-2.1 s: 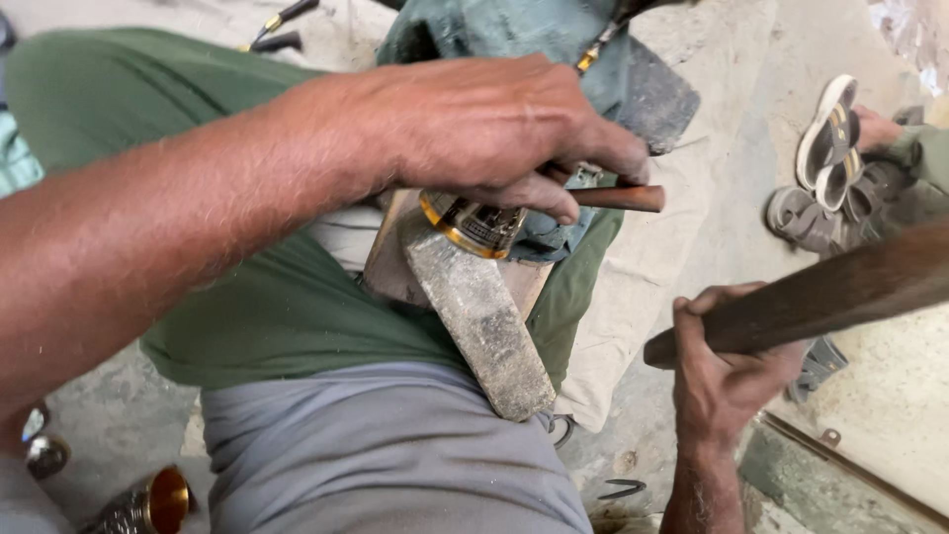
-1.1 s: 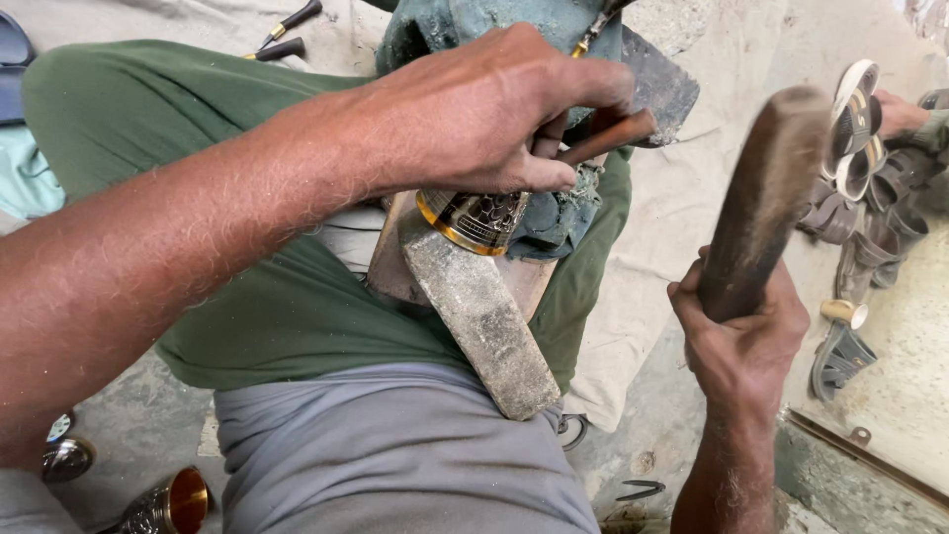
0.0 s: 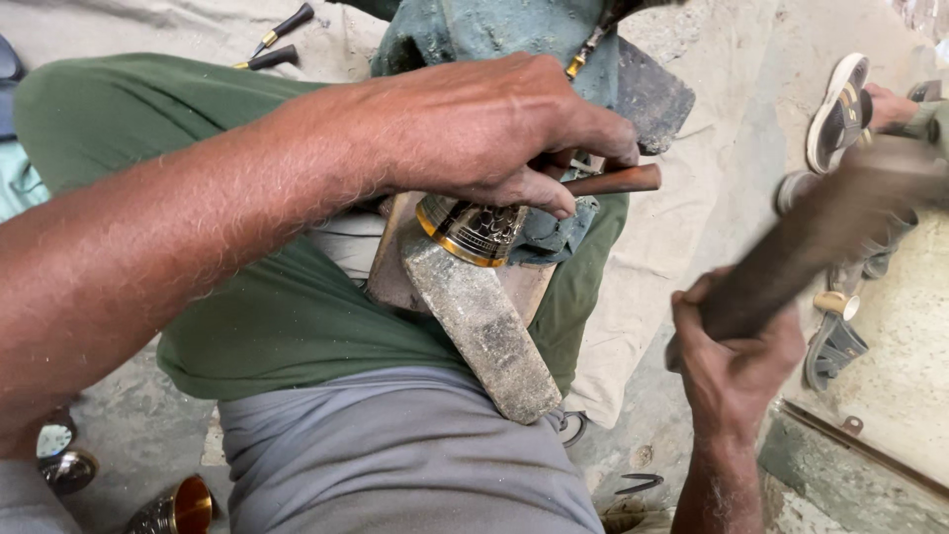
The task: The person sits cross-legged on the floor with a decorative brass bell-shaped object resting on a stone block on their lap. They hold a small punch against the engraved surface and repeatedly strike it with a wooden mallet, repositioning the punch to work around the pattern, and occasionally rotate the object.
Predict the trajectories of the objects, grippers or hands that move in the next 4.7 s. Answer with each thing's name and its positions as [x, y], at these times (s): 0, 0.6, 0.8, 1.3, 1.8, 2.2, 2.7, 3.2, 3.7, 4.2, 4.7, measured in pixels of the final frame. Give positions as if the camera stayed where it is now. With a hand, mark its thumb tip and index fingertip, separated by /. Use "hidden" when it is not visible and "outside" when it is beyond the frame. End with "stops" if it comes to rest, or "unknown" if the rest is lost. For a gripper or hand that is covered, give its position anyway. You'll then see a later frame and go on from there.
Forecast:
dark wooden mallet stick: [793, 249] [711, 256] [696, 256] [773, 292] [791, 290] [782, 305] [743, 308] [723, 255] [734, 223] [746, 271] [738, 219]
small rust-brown punch: [599, 184] [598, 194] [597, 198] [595, 201] [593, 206] [594, 208] [593, 207] [605, 170] [598, 174] [594, 198] [567, 147]
left hand: [566, 224]/[622, 163] [557, 231]/[619, 176] [559, 229]/[630, 175] [553, 238]/[618, 190] [556, 234]/[603, 186] [559, 239]/[616, 195] [558, 233]/[621, 187] [572, 206]/[603, 149] [570, 210]/[604, 155] [564, 227]/[608, 179] [557, 193]/[584, 126]
right hand: [689, 299]/[715, 285] [672, 304]/[686, 304] [664, 305]/[677, 294] [674, 306]/[692, 297] [671, 308]/[690, 302] [673, 307]/[688, 301] [664, 314]/[688, 308] [660, 296]/[694, 255] [665, 289]/[688, 264] [649, 309]/[679, 292] [653, 294]/[679, 257]

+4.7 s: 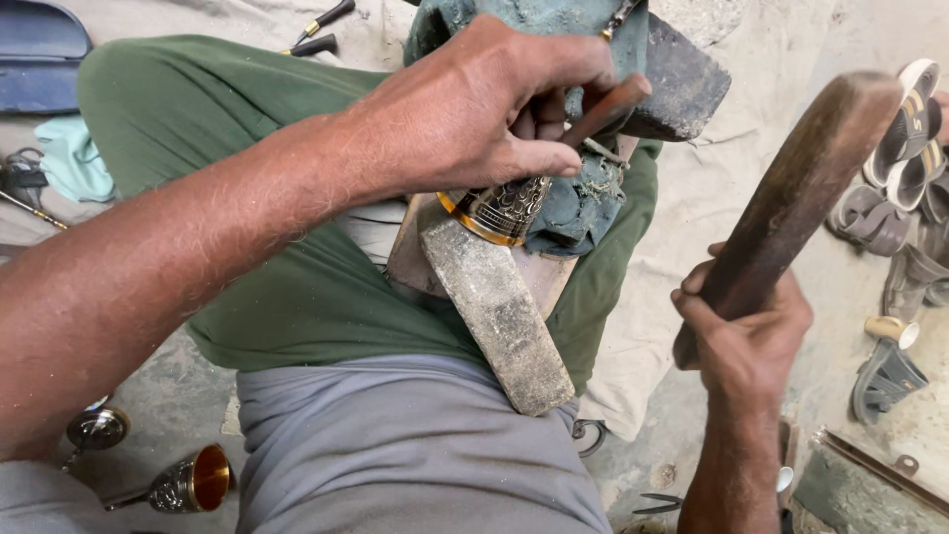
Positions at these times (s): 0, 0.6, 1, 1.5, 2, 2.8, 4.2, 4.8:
dark wooden mallet stick: [786, 215] [757, 173] [749, 188] [870, 225] [748, 197] [820, 212] [843, 233] [819, 191]
small rust-brown punch: [596, 119] [610, 137] [607, 141] [589, 127] [597, 153] [600, 134] [605, 159] [609, 156]
left hand: [583, 169]/[616, 94] [586, 182]/[621, 113] [583, 186]/[611, 116] [579, 175]/[606, 105] [571, 189]/[588, 136] [570, 182]/[631, 108] [583, 191]/[636, 131] [563, 200]/[627, 138]
right hand: [685, 294]/[716, 255] [731, 263]/[746, 222] [755, 261]/[777, 227] [759, 276]/[798, 242] [769, 274]/[791, 244] [716, 283]/[747, 260] [708, 297]/[759, 272] [719, 298]/[773, 280]

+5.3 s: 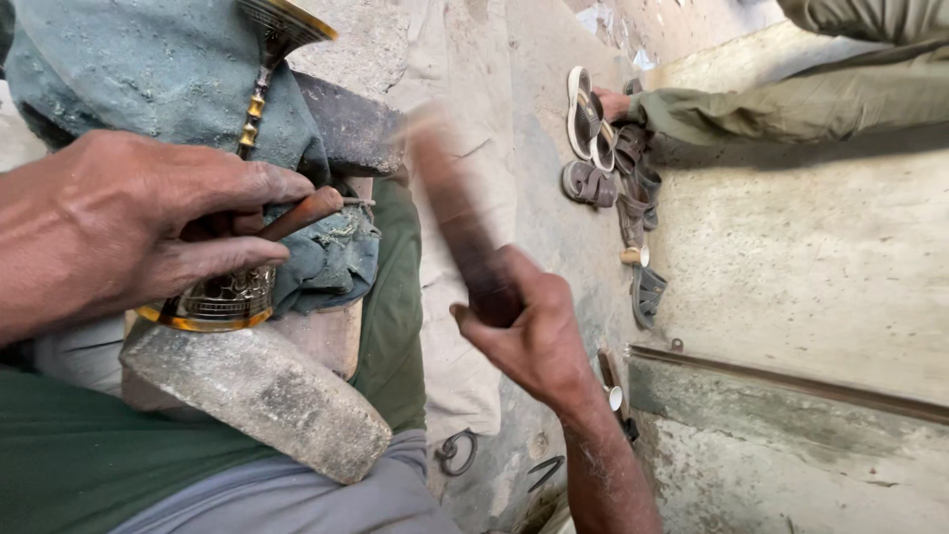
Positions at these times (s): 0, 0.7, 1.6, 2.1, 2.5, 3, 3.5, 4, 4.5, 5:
dark wooden mallet stick: [463, 223] [411, 253] [449, 259] [463, 259] [455, 270] [432, 253] [490, 262] [443, 287] [423, 321] [465, 292]
small rust-brown punch: [289, 223] [289, 228] [288, 228] [292, 229] [286, 229] [293, 216] [239, 189] outside outside [52, 204]
left hand: [262, 254]/[292, 190] [265, 271]/[305, 193] [276, 267]/[320, 202] [280, 267]/[322, 198] [280, 264]/[327, 196] [282, 254]/[340, 200] [256, 229]/[282, 150] outside [13, 277]/outside [130, 257]/[97, 218]
right hand: [454, 312]/[474, 289] [443, 323]/[467, 305] [452, 332]/[479, 311] [451, 329]/[471, 305] [459, 342]/[484, 320] [442, 317]/[463, 300] [433, 292]/[457, 280] [414, 272]/[423, 271] [384, 313]/[403, 302] [382, 320]/[404, 306]

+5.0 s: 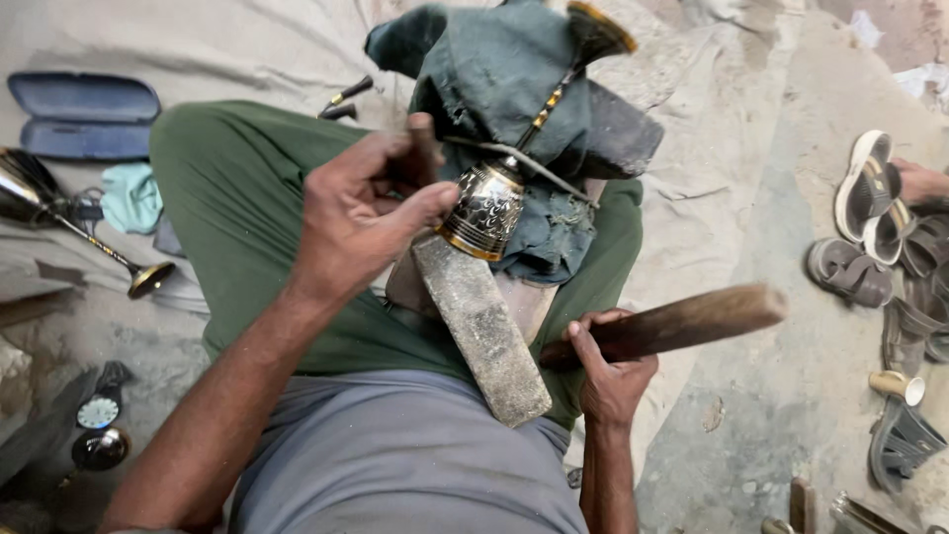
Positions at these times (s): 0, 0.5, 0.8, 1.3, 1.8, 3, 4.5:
dark wooden mallet stick: [667, 328] [743, 270] [694, 163] [672, 163] [601, 185] [633, 178] [729, 178]
small rust-brown punch: [421, 153] [473, 170] [496, 180] [503, 182] [503, 191] [513, 193] [492, 173]
left hand: [445, 198]/[437, 168] [490, 202]/[468, 146] [509, 213]/[498, 145] [508, 213]/[505, 151] [511, 218]/[503, 166] [505, 224]/[517, 160] [506, 206]/[499, 146]
right hand: [575, 324]/[599, 320] [659, 286]/[694, 258] [746, 255]/[766, 214] [717, 235]/[727, 204] [698, 230]/[706, 209] [703, 251]/[716, 229] [722, 256]/[744, 214]

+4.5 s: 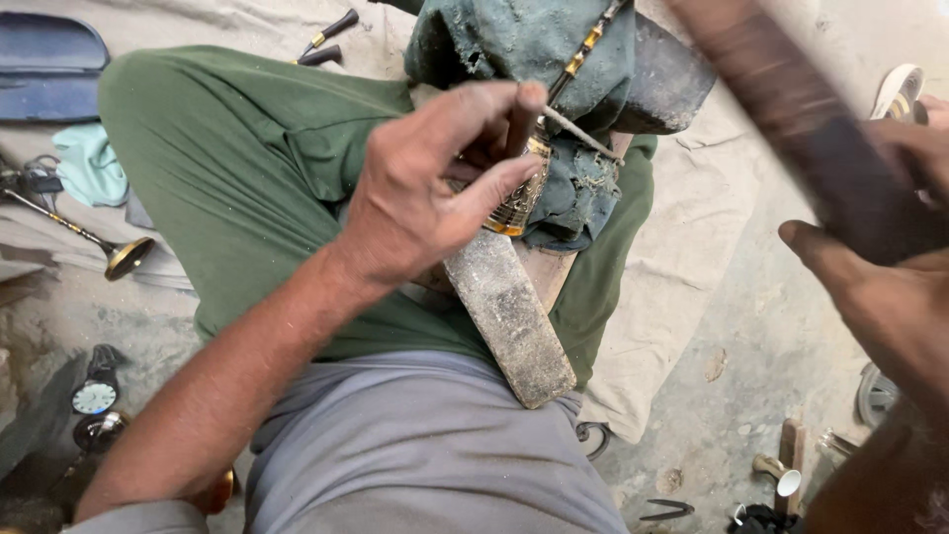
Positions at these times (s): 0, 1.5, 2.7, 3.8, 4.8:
dark wooden mallet stick: [801, 126] [733, 303] [798, 273] [896, 310] [859, 246]
small rust-brown punch: [522, 126] [584, 176] [595, 167] [588, 150] [586, 144]
left hand: [538, 166]/[533, 91] [551, 209]/[629, 174] [557, 203]/[624, 142] [575, 192]/[649, 125] [556, 184]/[630, 117]
right hand: [781, 219]/[815, 170] [660, 335]/[691, 320] [710, 312]/[741, 299] [766, 284]/[798, 288] [733, 301]/[749, 301]

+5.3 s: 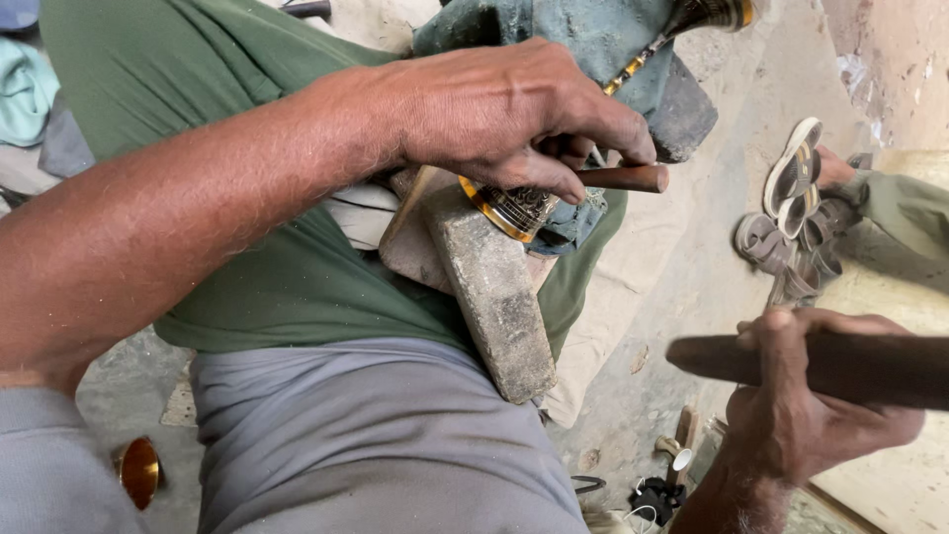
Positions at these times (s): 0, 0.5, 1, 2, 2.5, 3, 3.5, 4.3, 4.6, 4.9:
dark wooden mallet stick: [838, 366] [652, 228] [628, 178] [588, 167] [681, 245] [713, 245] [704, 206] [700, 216] [769, 241] [703, 242]
small rust-brown punch: [608, 178] [505, 146] [503, 179] [523, 209] [575, 160] [631, 146] [644, 161] [642, 173] stops
engraved black and brass goblet: [516, 205] [516, 205] [575, 192] [558, 186] [549, 211] stops
left hand: [584, 210]/[655, 166] [501, 182]/[529, 137] [487, 199]/[510, 157] [496, 204]/[525, 182] [558, 206]/[588, 139] [600, 178]/[656, 120] [607, 194]/[656, 146] [607, 199]/[667, 155] [609, 205]/[654, 159] [610, 210]/[660, 161]
right hand: [773, 313]/[799, 317] [583, 281]/[602, 268] [549, 252]/[567, 227] [536, 254]/[549, 199] [612, 291]/[632, 250] [614, 303]/[639, 278] [690, 272]/[706, 257] [681, 277]/[697, 273] [682, 285]/[706, 273] [672, 282]/[694, 273]

